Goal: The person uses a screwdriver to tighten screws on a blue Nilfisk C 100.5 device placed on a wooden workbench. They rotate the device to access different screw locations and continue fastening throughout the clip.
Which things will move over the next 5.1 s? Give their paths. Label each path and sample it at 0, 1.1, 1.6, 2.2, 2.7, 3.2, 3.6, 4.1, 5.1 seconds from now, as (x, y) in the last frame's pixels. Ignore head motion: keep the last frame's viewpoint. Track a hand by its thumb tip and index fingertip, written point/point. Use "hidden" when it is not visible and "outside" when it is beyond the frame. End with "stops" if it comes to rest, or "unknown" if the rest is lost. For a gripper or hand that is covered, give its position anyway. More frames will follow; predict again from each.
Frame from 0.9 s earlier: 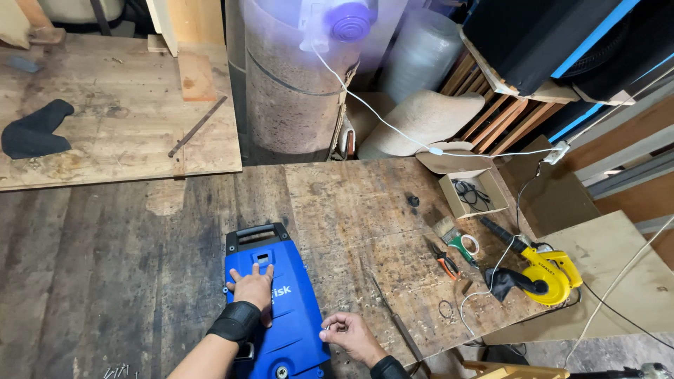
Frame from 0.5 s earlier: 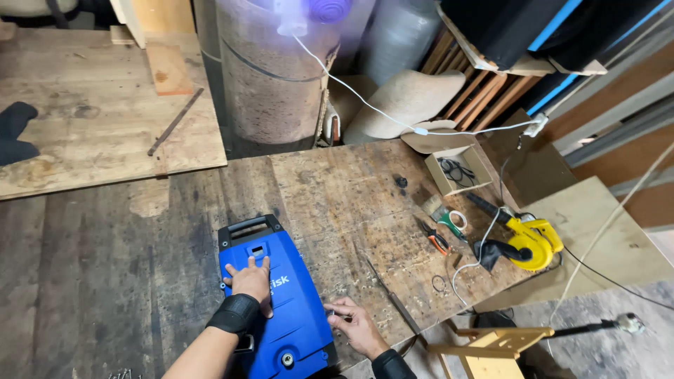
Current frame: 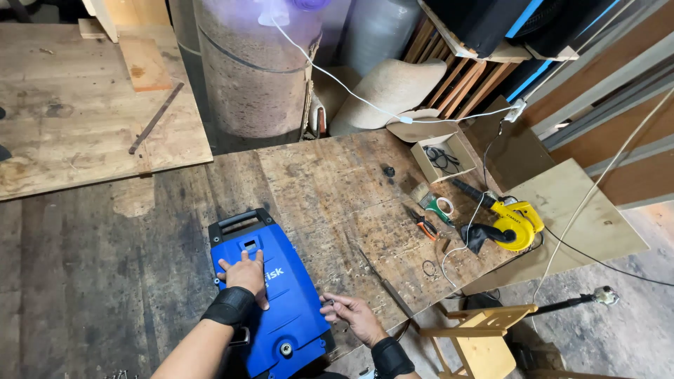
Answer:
right hand: (334, 304)/(325, 294) (326, 286)/(328, 295) (329, 306)/(329, 296) (339, 293)/(330, 282) (326, 293)/(322, 291) (335, 295)/(323, 288) (329, 283)/(318, 287) (323, 299)/(321, 297) (338, 293)/(331, 293)

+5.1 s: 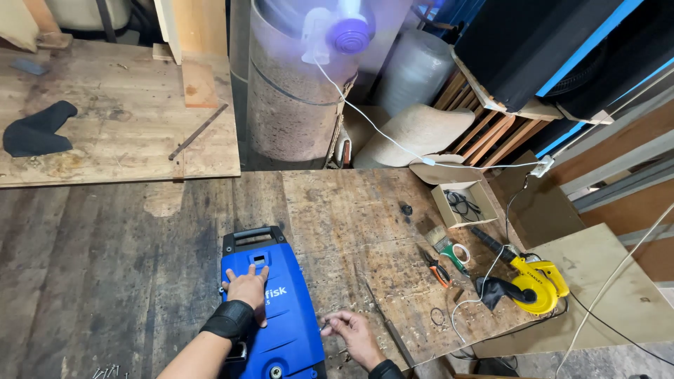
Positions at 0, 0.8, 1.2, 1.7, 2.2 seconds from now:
right hand: (331, 321)/(324, 320) (319, 314)/(316, 322) (317, 330)/(317, 323) (326, 318)/(318, 313) (323, 326)/(322, 324)

